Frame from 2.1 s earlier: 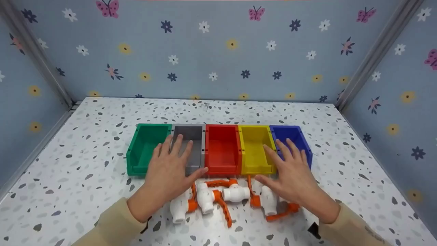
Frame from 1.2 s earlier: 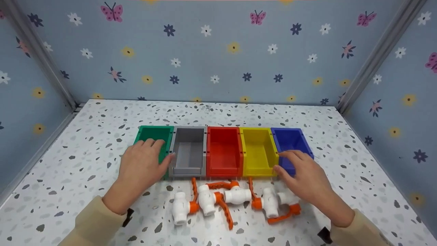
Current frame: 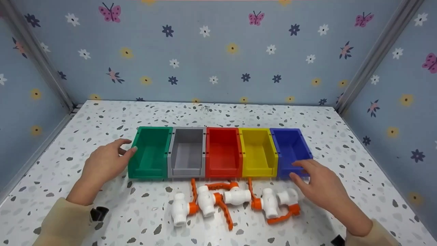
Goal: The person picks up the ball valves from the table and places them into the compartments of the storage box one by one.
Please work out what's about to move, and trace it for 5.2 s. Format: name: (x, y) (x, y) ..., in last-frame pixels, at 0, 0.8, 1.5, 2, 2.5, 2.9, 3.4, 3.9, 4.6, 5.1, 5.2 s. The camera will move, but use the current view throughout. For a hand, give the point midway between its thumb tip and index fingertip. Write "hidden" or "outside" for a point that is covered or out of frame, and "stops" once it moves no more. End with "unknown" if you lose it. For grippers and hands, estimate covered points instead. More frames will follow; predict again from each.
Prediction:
white ball valve with orange handle: (290, 200) (290, 200) (288, 201) (289, 201) (289, 200) (290, 197) (295, 180) (297, 169) (296, 151) (295, 144) (294, 142)
right hand: (286, 167) (284, 185) (276, 193) (275, 195) (275, 195) (277, 191) (281, 178) (286, 166) (286, 149) (285, 143) (284, 141)

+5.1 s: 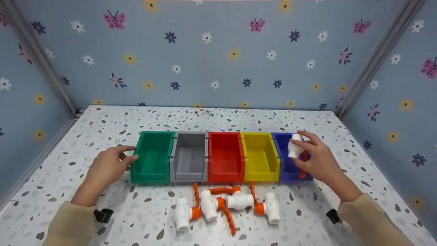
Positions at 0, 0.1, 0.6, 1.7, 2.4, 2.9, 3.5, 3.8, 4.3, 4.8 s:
white ball valve with orange handle: (297, 148) (296, 146) (291, 143) (286, 148) (286, 151) stops
right hand: (287, 147) (286, 145) (281, 142) (275, 147) (275, 149) (275, 149) (279, 149) (280, 149) (275, 158) (270, 174)

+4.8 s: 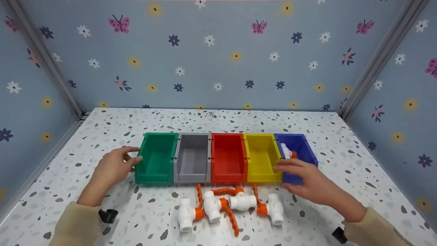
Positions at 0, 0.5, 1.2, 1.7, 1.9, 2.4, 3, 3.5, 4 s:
white ball valve with orange handle: (273, 209) (273, 209) (273, 209) (273, 209) (273, 209) (272, 210) (275, 209) (277, 206) (277, 197)
right hand: (273, 175) (266, 194) (262, 210) (262, 212) (261, 212) (262, 212) (263, 210) (266, 208) (267, 198)

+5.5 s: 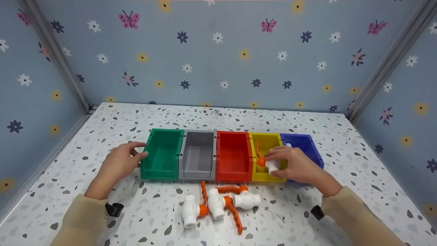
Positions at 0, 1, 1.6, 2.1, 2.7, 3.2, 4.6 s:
right hand: (261, 163) (257, 166) (256, 166) (259, 167) (267, 175) (257, 190) (234, 200)

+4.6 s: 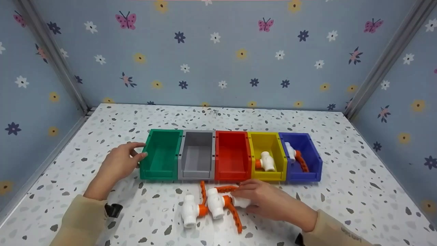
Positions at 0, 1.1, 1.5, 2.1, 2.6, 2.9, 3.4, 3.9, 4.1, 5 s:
white ball valve with orange handle: (244, 199) (247, 195) (246, 189) (245, 167) (241, 156) (240, 155) (243, 154) (244, 153) (244, 152) (234, 149)
right hand: (233, 199) (239, 197) (240, 191) (238, 171) (235, 162) (234, 161) (232, 154) (236, 155) (235, 154) (225, 147)

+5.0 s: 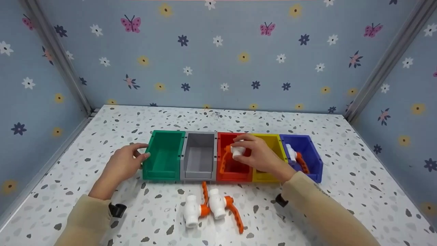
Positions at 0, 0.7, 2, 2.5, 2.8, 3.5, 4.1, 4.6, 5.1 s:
left hand: (143, 147) (144, 146) (143, 146) (143, 146) (144, 146) (144, 146) (144, 147) (145, 143) (166, 149)
right hand: (227, 149) (226, 149) (229, 153) (244, 152) (269, 153) (307, 156) (312, 156) stops

